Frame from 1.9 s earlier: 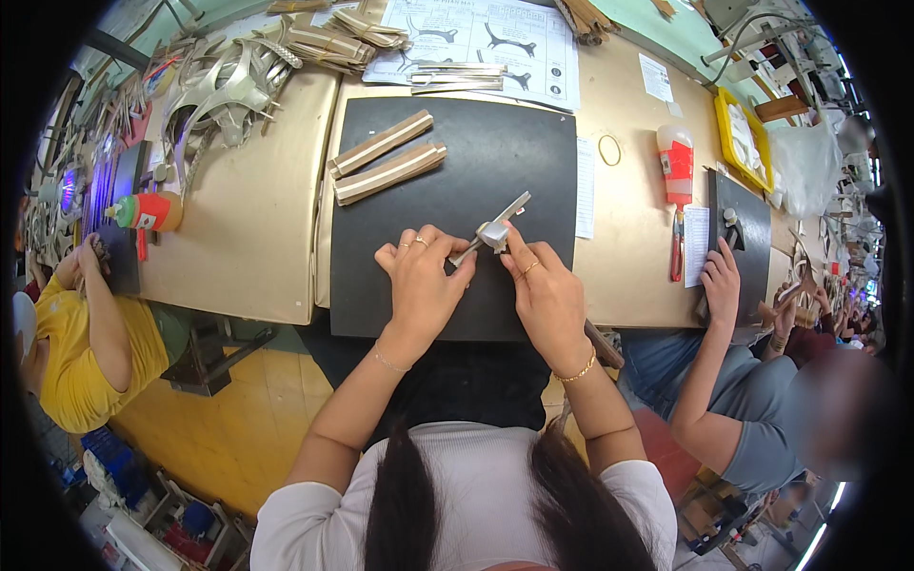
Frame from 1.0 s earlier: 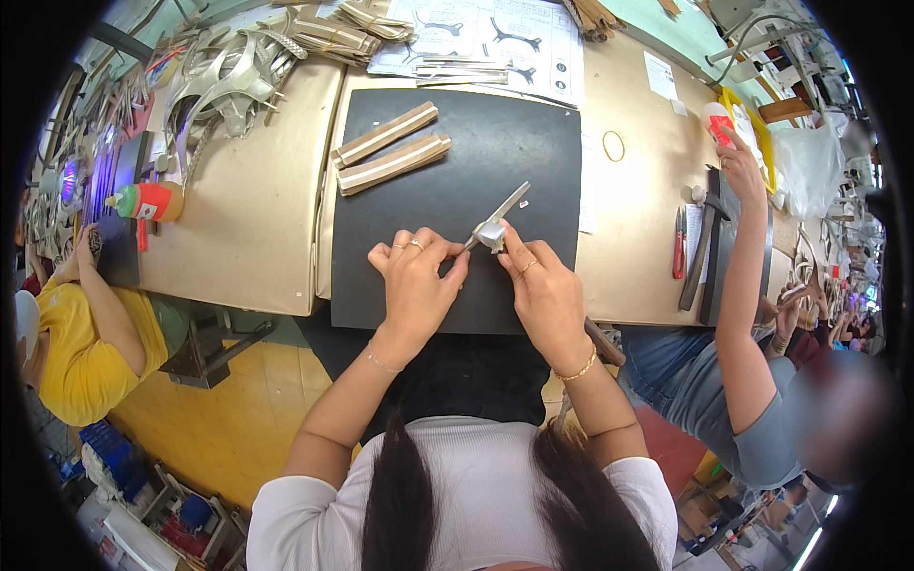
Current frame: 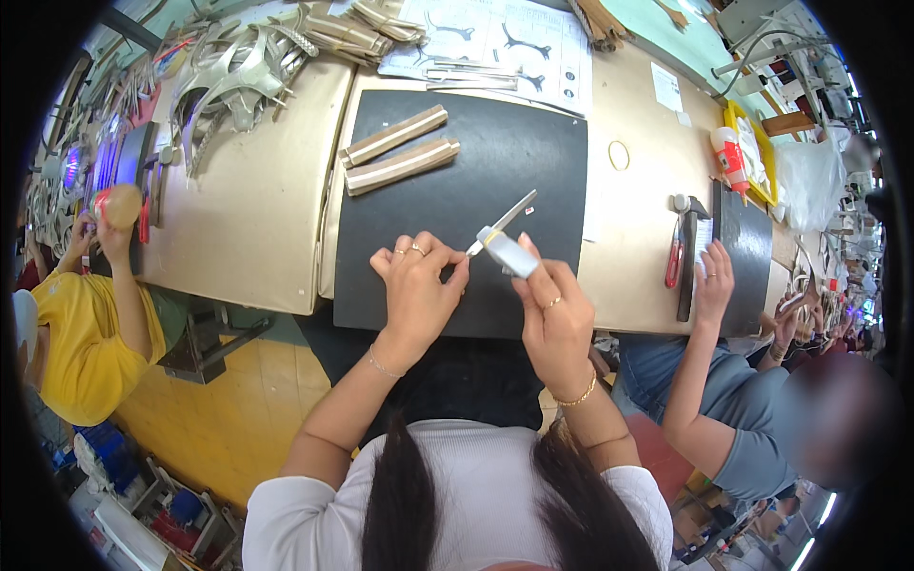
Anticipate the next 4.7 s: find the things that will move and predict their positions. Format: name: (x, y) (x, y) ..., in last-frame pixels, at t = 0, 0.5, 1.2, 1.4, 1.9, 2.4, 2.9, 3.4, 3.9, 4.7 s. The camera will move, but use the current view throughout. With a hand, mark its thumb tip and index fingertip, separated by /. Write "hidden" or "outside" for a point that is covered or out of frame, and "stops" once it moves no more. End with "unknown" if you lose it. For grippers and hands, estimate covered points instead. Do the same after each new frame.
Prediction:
hammer with silver head, yellow band and wooden handle: (508, 253) (481, 253) (477, 258) (532, 240) (535, 236) stops
narrow metallic leather strap: (503, 221) (501, 224) (502, 225) (499, 227) (449, 233) (428, 250) (430, 244) (436, 239) (432, 249) (423, 266)
left hand: (463, 263)/(457, 263) (460, 266)/(456, 262) (460, 271)/(456, 261) (466, 271)/(458, 256) (470, 279)/(467, 265) (433, 296)/(455, 271) (437, 301)/(460, 270) (441, 304)/(461, 277) (446, 302)/(462, 265) (453, 301)/(462, 268)
right hand: (502, 276)/(506, 235) (492, 278)/(490, 239) (496, 281)/(487, 240) (532, 269)/(536, 228) (538, 258)/(543, 231) (491, 284)/(491, 275) (487, 282)/(485, 271) (485, 277)/(489, 272) (478, 288)/(487, 279) (477, 283)/(478, 276)

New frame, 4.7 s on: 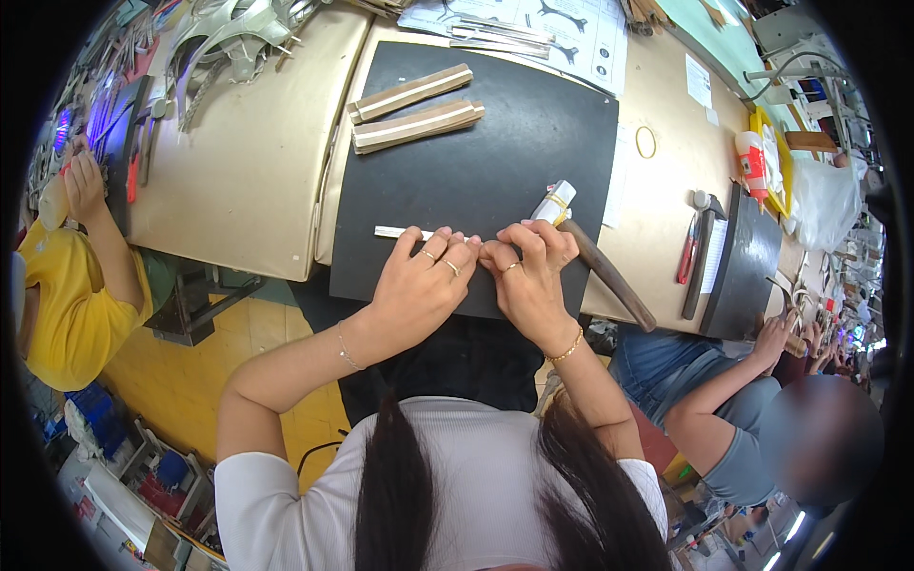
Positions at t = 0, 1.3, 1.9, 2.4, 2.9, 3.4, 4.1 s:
hammer with silver head, yellow band and wooden handle: (556, 210) (556, 210) (556, 210) (556, 210) (556, 210) (580, 219) (486, 244)
narrow metallic leather strap: (430, 236) (429, 243) (433, 238) (471, 200) (491, 206) (497, 244) (505, 239)
left hand: (458, 275)/(472, 240) (454, 284)/(469, 249) (456, 280)/(474, 244) (455, 273)/(472, 242) (462, 254)/(450, 239) (447, 251)/(448, 237) (442, 253)/(443, 244)
right hand: (486, 258)/(488, 251) (493, 256)/(490, 251) (497, 280)/(491, 254) (495, 275)/(491, 250) (516, 254)/(513, 227) (566, 249)/(575, 222) (498, 274)/(498, 231)

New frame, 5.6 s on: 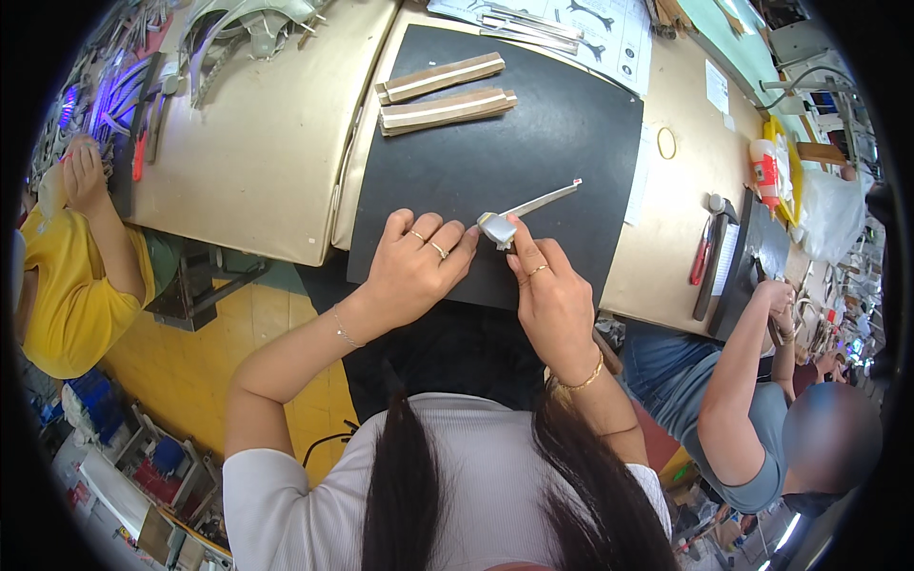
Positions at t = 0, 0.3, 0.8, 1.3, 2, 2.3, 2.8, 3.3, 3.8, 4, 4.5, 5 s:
hammer with silver head, yellow band and wooden handle: (498, 230) (506, 237) (524, 239) (495, 240) (512, 221) (515, 217) (485, 213) (502, 204) (581, 217) (568, 225) (588, 230) (588, 230)
narrow metallic leather strap: (528, 206) (526, 207) (527, 207) (527, 202) (527, 200) (529, 197) (521, 189) (521, 190) (526, 198) (523, 175) (588, 231) (596, 292)
left hand: (464, 252)/(470, 233) (463, 253)/(472, 232) (462, 256)/(473, 238) (457, 250)/(458, 234) (466, 228)/(463, 218) (466, 232)/(466, 226) (463, 237)/(462, 230) (463, 235)/(462, 228) (478, 220)/(473, 208) (472, 214)/(469, 208) (504, 288)/(504, 246) (498, 289)/(499, 239)
right hand: (510, 260)/(510, 214) (515, 264)/(519, 218) (516, 264)/(524, 214) (512, 267)/(509, 218) (522, 248)/(522, 204) (515, 246)/(518, 194) (497, 245)/(493, 192) (514, 235)/(512, 180) (580, 243)/(595, 208) (570, 245)/(585, 215) (548, 229)/(546, 217) (562, 297)/(574, 289)

